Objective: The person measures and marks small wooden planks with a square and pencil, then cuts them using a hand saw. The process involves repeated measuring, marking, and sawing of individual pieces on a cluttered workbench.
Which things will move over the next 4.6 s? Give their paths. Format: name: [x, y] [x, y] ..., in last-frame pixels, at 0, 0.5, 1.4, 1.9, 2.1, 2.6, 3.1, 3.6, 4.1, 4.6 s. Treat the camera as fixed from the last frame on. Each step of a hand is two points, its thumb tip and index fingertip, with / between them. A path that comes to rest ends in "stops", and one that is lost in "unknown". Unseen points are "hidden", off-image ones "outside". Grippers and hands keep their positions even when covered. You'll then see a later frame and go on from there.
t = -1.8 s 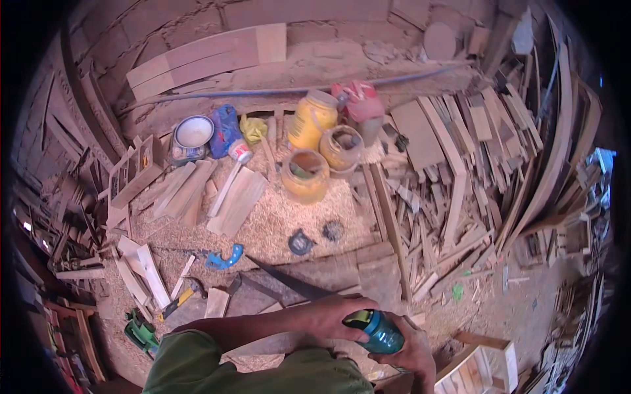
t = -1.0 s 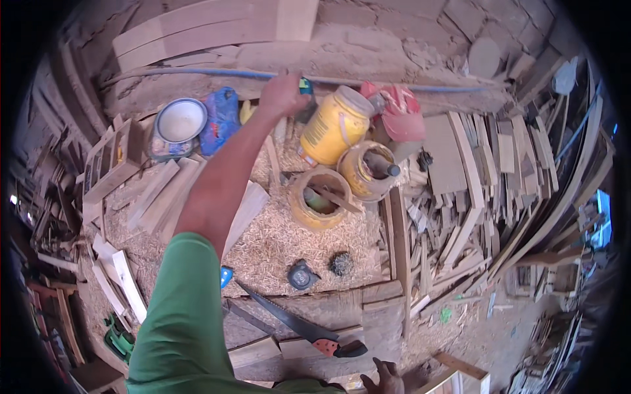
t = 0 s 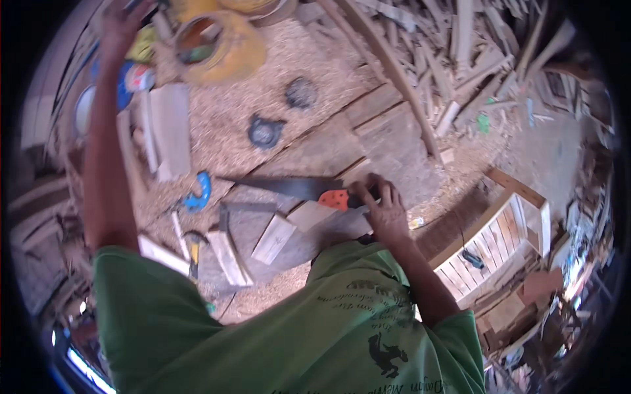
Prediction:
hand saw with orange and black handle: [306, 189] [315, 165] [306, 169] stops
longer wooden plank: [315, 211] [336, 202] [338, 274] [312, 282] [301, 270] [278, 375] [278, 375] [278, 375] [270, 372] [286, 369]
shorter wooden plank: [273, 239] [273, 239] [273, 239] [273, 239] [273, 239] [274, 234] [308, 250] [306, 234] [302, 217] [307, 223]
yellow pencil: hidden hidden hidden [405, 345] [417, 339] [421, 322] [406, 277] [340, 207] [345, 208] [349, 208]
left hand: [150, 1]/outside [337, 213]/[320, 190] [352, 241]/[321, 227] [338, 211]/[346, 206] [338, 197]/[347, 196] [279, 246]/[255, 235] [296, 262]/[307, 251] [301, 240]/[302, 241] [283, 225]/[279, 219] [283, 229]/[279, 222]
right hand: [369, 209]/[362, 186] [385, 174]/[385, 153] unknown

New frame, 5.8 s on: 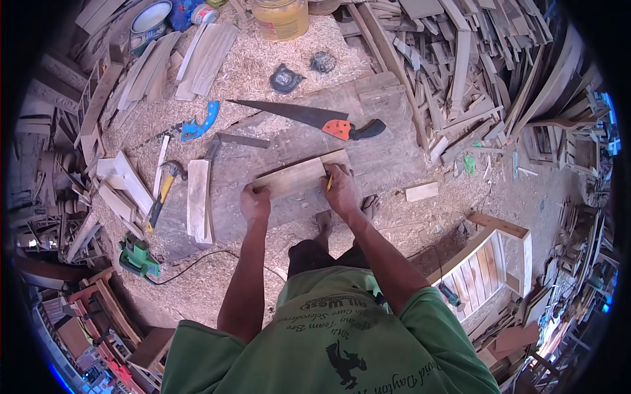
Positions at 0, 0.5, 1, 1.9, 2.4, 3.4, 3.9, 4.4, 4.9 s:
longer wooden plank: [320, 165] [312, 168] [326, 167] [329, 166] [328, 162] [308, 174] stops
shorter wooden plank: [291, 179] [290, 178] [292, 176] [291, 176] [292, 177] [265, 181] [249, 188] [236, 207] [236, 207]
yellow pencil: [329, 182] [330, 182] [334, 177] [342, 169] [327, 167] hidden hidden hidden [385, 227]
metal try square: [235, 140] [235, 140] [235, 140] [235, 140] [235, 140] [235, 140] [235, 140] [234, 135] [319, 170]
left hand: [265, 187]/[258, 186] [275, 186]/[261, 186] [278, 183]/[255, 172] [271, 183]/[257, 175] [273, 184]/[257, 176] [284, 184]/[269, 168] [251, 208]/[239, 184] [216, 142]/[211, 138] [301, 165]/[303, 148]
right hand: [323, 179]/[325, 166] [323, 180]/[326, 167] [342, 179]/[344, 169] [342, 179]/[339, 170] [331, 176]/[330, 171] [362, 206]/[357, 199] [385, 274]/[384, 269] [388, 274]/[390, 264] [388, 239]/[387, 227]

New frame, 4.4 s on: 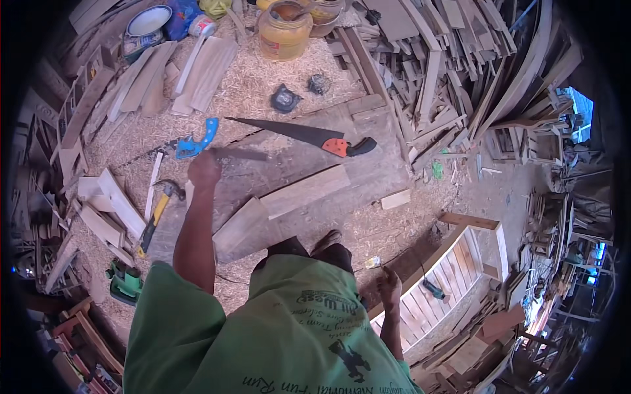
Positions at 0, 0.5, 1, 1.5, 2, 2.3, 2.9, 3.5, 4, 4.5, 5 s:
hand saw with orange and black handle: [309, 136] [309, 136] [309, 136] [309, 136] [309, 136] [309, 136] [309, 136] [309, 136] [339, 134] [462, 106] [435, 136]
longer wooden plank: [305, 191] [305, 191] [305, 191] [305, 191] [305, 191] [305, 191] [305, 191] [307, 190] [352, 212] [384, 126] [387, 123]
yellow pencil: hidden [381, 233] [356, 197] [347, 193] [330, 180] [340, 208] hidden hidden hidden hidden hidden
metal try square: [233, 154] [320, 186] [320, 187] [321, 186] [322, 188] [322, 188] [309, 155] [306, 161] stops
left hand: [213, 160]/[207, 156] [302, 182]/[304, 165] [309, 179]/[303, 166] [310, 178]/[304, 167] [312, 178]/[306, 167] [313, 178]/[307, 168] [295, 175]/[285, 156] [303, 183]/[292, 167] [353, 225]/[351, 196] [386, 138]/[382, 114] [387, 122]/[378, 104]
right hand: [383, 276]/[384, 268] [386, 243]/[383, 233] [364, 211]/[360, 198] [355, 205]/[351, 194] [338, 191]/[334, 182] [352, 209]/[349, 203] [528, 292]/[528, 277] [400, 160]/[393, 143] [386, 155]/[371, 138] [477, 169]/[472, 162] [444, 176]/[445, 162]

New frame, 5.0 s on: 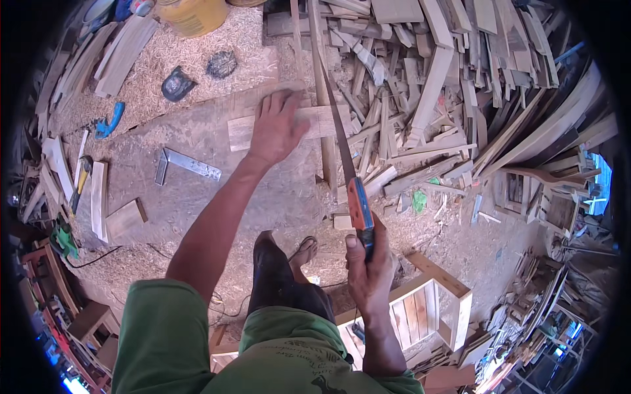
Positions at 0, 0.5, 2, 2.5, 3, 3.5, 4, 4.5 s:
hand saw with orange and black handle: [347, 163] [335, 164] [342, 199] [343, 206] [322, 110] [336, 171] [338, 201] [339, 209]
left hand: [306, 123]/[297, 96] [311, 108]/[288, 96] [311, 110]/[289, 97] [312, 107]/[288, 97] [308, 138]/[298, 95] [310, 145]/[295, 96] stops
right hand: [349, 236]/[368, 211] [349, 232]/[355, 213] [360, 261]/[358, 253] [360, 265]/[357, 259] [336, 151]/[337, 158] [350, 224]/[349, 222] [353, 260]/[353, 253] [354, 265]/[354, 257]

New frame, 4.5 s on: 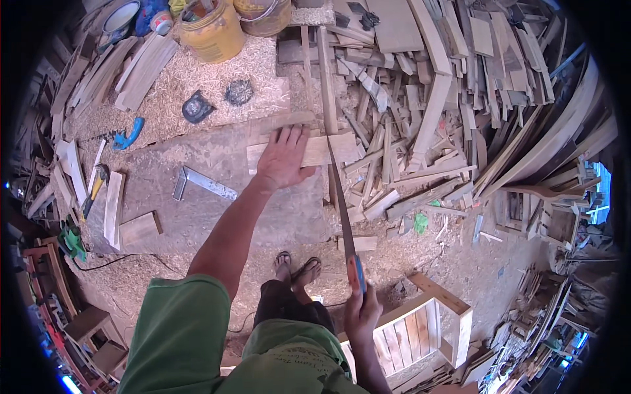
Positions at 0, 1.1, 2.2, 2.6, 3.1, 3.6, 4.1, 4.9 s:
hand saw with orange and black handle: [346, 229] [345, 190] [334, 184] [342, 218] [342, 226] [341, 229] [342, 233] [337, 210]
left hand: [317, 169]/[307, 126] [319, 169]/[309, 125] [321, 140]/[312, 125] [318, 141]/[312, 133] [318, 141]/[312, 133] [317, 138]/[311, 131] stops
right hand: [358, 279]/[358, 273] [347, 242]/[349, 237] [335, 220]/[341, 211] [347, 263]/[349, 255] [348, 270]/[352, 262] [347, 276]/[351, 265] [347, 280]/[349, 272] [341, 258]/[345, 247]

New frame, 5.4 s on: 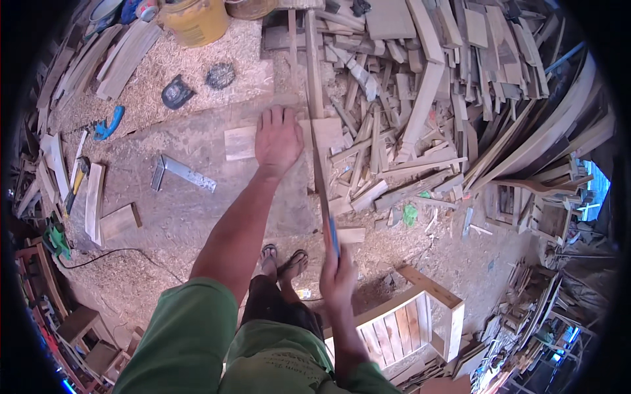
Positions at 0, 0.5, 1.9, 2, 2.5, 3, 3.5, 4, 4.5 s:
hand saw with orange and black handle: [323, 199] [320, 200] [318, 130] [320, 160] [315, 171] [316, 150] [314, 150] [317, 180] [317, 166]
right hand: [330, 254]/[334, 244] [327, 260]/[332, 247] [321, 175]/[325, 183] [324, 213]/[329, 213] [316, 225]/[326, 223] [317, 201]/[326, 203] [315, 207]/[323, 208] [318, 238]/[325, 233] [316, 218]/[324, 219]

